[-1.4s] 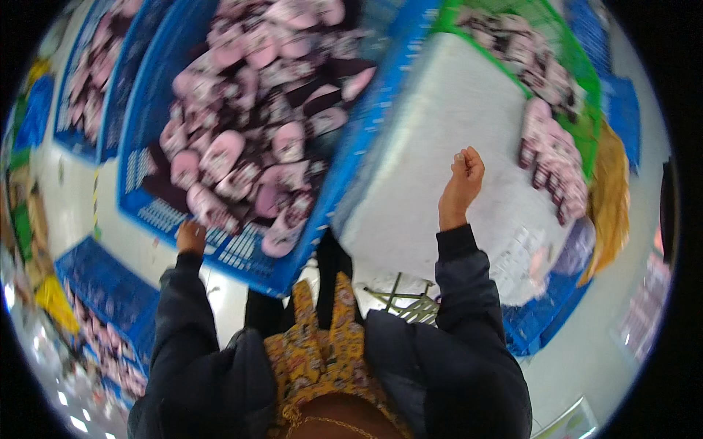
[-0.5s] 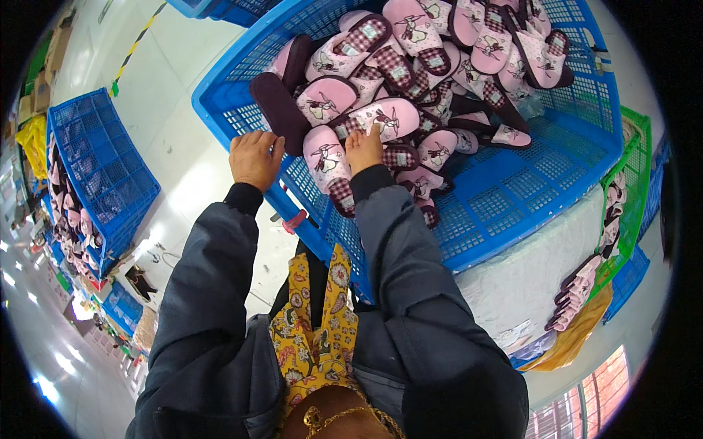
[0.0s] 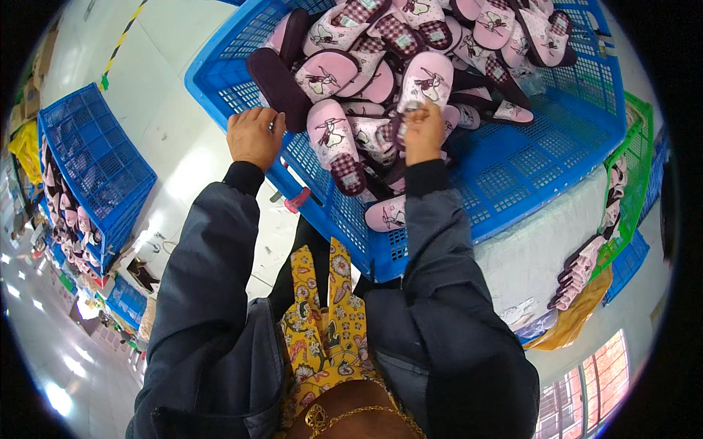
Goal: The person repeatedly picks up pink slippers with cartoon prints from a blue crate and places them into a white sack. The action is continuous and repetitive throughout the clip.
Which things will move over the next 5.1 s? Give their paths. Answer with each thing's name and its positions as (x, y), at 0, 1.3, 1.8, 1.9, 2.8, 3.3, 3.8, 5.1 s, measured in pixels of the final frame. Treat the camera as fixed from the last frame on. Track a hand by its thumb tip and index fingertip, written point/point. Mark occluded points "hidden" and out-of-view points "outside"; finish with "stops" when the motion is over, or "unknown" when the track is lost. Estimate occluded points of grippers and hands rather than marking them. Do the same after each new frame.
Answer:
pink cartoon slipper: (423, 93) (368, 124) stops
pink cartoon slipper: (470, 96) (470, 96) (470, 96) (470, 96) (470, 96) (463, 106) (484, 110) (427, 91)
left hand: (282, 117)/(274, 119) (271, 118)/(263, 121) (260, 118)/(255, 121) (258, 118)/(253, 120) (253, 120)/(247, 123) (240, 127)/(237, 125) (260, 120)/(255, 122) (272, 118)/(266, 121)
right hand: (425, 100)/(428, 108) (454, 133)/(453, 134) (451, 125)/(452, 125) (453, 123)/(453, 123) (461, 110)/(470, 116) (463, 115)/(474, 106) (477, 121)/(483, 121) (438, 93)/(431, 94)

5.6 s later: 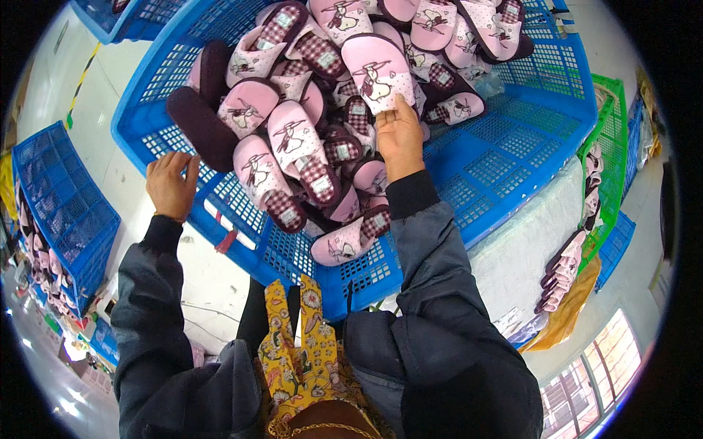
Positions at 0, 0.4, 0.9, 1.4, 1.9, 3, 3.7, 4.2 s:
pink cartoon slipper: (301, 151) (301, 151) (292, 146) (584, 259) (585, 235) (583, 219) stops
pink cartoon slipper: (378, 79) (327, 122) (334, 126) (559, 239) (573, 227) stops
pink cartoon slipper: hidden hidden hidden hidden hidden (400, 120) (312, 128) (311, 126)
pink cartoon slipper: hidden hidden hidden (315, 158) (315, 158) (315, 158) (315, 158) (300, 163)
left hand: (195, 159)/(189, 163) (201, 155)/(195, 160) (198, 153)/(192, 156) (206, 171)/(202, 168) (215, 195)/(212, 196) (199, 154)/(192, 160) stops
right hand: (400, 97)/(400, 92) (322, 129)/(328, 124) (316, 150)/(322, 147) (553, 251)/(551, 250) (553, 233)/(555, 235) (398, 134)/(405, 129) (316, 143)/(324, 136) (312, 149)/(311, 143)

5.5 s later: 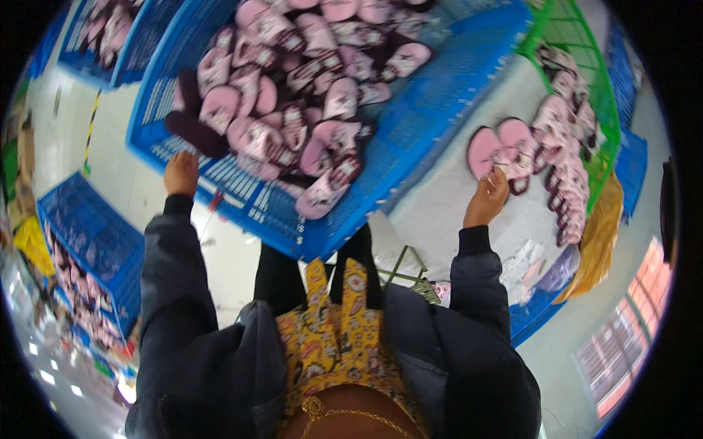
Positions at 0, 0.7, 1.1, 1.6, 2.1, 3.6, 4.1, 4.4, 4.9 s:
pink cartoon slipper: (260, 140) (267, 139) (262, 140) (265, 142) (267, 143) (337, 93) (298, 112) (375, 134) (469, 202)
pink cartoon slipper: hidden hidden hidden hidden hidden (281, 149) (258, 143) (321, 168) (435, 219)
left hand: (196, 155)/(190, 162) (203, 153)/(198, 157) (208, 145)/(203, 138) (226, 105)/(214, 94) (210, 106)/(204, 99) (266, 132)/(249, 124) (230, 129)/(233, 127) (295, 163)/(296, 157) (336, 203)/(336, 195)
right hand: (484, 177)/(494, 168) (278, 132)/(291, 130) (281, 136)/(285, 134) (280, 146)/(286, 142) (279, 152)/(289, 143) (335, 108)/(340, 109) (290, 146)/(299, 131) (362, 175)/(369, 163) (460, 227)/(468, 218)

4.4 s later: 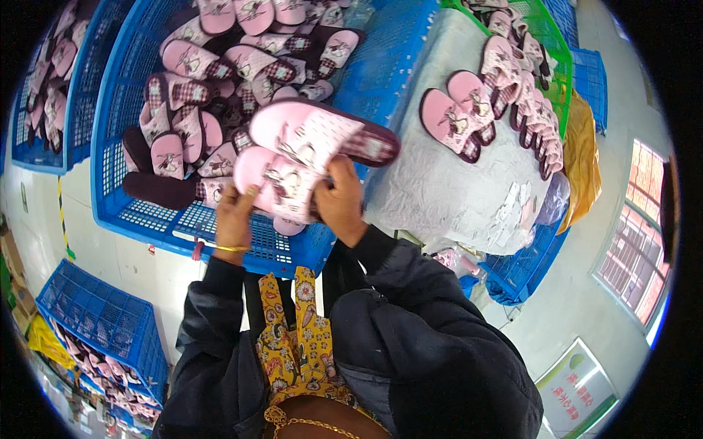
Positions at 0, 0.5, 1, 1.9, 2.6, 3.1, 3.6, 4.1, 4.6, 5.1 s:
pink cartoon slipper: (321, 134) (439, 167) (449, 167) stops
pink cartoon slipper: (281, 184) (411, 195) (425, 197) stops
pink cartoon slipper: hidden (221, 160) (221, 160) (219, 161) (228, 140) (232, 176) stops
pink cartoon slipper: hidden hidden (190, 136) (190, 136) (190, 136) (190, 136) (223, 145) (235, 139) (234, 137) (211, 113)
left hand: (254, 188)/(253, 182) (308, 213)/(305, 206) (177, 210)/(172, 205) (158, 210)/(156, 211) stops
right hand: (322, 178)/(324, 164) (439, 195)/(443, 183) (369, 194)/(370, 185) (214, 180)/(216, 166) (237, 145)/(252, 138) (242, 167)/(252, 170) (217, 132)/(229, 122) (247, 140)/(234, 125) (235, 144)/(241, 133) (224, 101)/(223, 103)

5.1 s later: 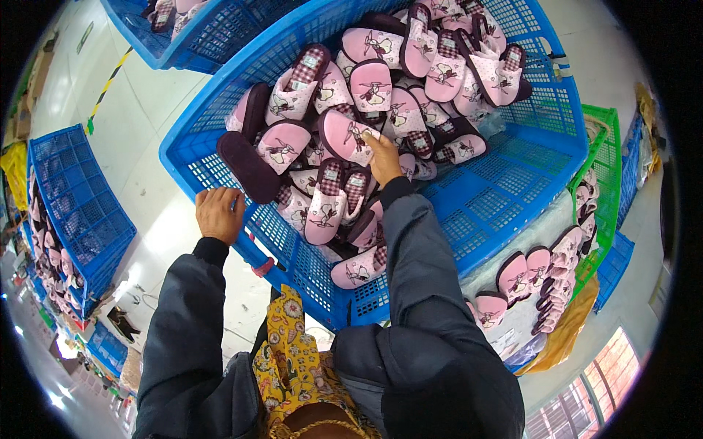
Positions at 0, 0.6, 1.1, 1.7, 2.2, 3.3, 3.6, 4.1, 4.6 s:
pink cartoon slipper: (349, 137) (338, 135) (356, 148) (356, 149) (384, 158) (433, 272) (468, 336) (521, 361) (568, 266)
pink cartoon slipper: (409, 121) (409, 121) (409, 121) (396, 132) (416, 157) (384, 339) (422, 386) (483, 382) (548, 250)
left hand: (240, 196)/(237, 196) (237, 197)/(233, 197) (233, 195)/(230, 196) (232, 195)/(228, 195) (234, 189)/(230, 190) (338, 241)/(362, 225) (388, 300)/(376, 281) (492, 361)/(490, 342) (391, 289)/(382, 281)
right hand: (366, 135)/(361, 133) (342, 146)/(341, 152) (384, 130)/(389, 132) (368, 142)/(373, 139) (400, 155)/(405, 159) (389, 292)/(393, 263) (419, 345)/(435, 323) (493, 367)/(498, 358) (556, 270)/(558, 267)

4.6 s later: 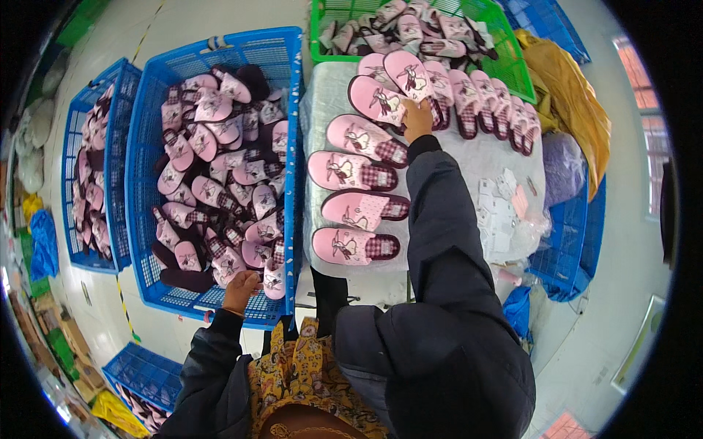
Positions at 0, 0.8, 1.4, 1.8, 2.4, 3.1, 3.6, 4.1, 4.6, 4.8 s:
pink cartoon slipper: (218, 184) (218, 184) (230, 180) (223, 211) (202, 233) (246, 179) (489, 108) (489, 105) (429, 104) (429, 104)
pink cartoon slipper: (190, 210) (190, 210) (190, 210) (190, 210) (188, 209) (253, 225) (455, 130) (458, 111) (430, 126) (430, 126)
left hand: (254, 275)/(256, 275) (199, 292)/(195, 291) (186, 293)/(185, 294) (186, 295)/(185, 296) (187, 294)/(186, 294) (203, 296)/(202, 297) (229, 294)/(229, 294) (235, 300)/(237, 301) (201, 288)/(202, 291) (184, 291)/(184, 291)
right hand: (405, 101)/(409, 96) (237, 200)/(238, 200) (230, 181)/(246, 175) (223, 201)/(225, 196) (194, 220)/(195, 224) (277, 207)/(278, 215) (471, 139)/(479, 132) (464, 127)/(466, 126) (268, 193)/(266, 192) (229, 209)/(230, 208)

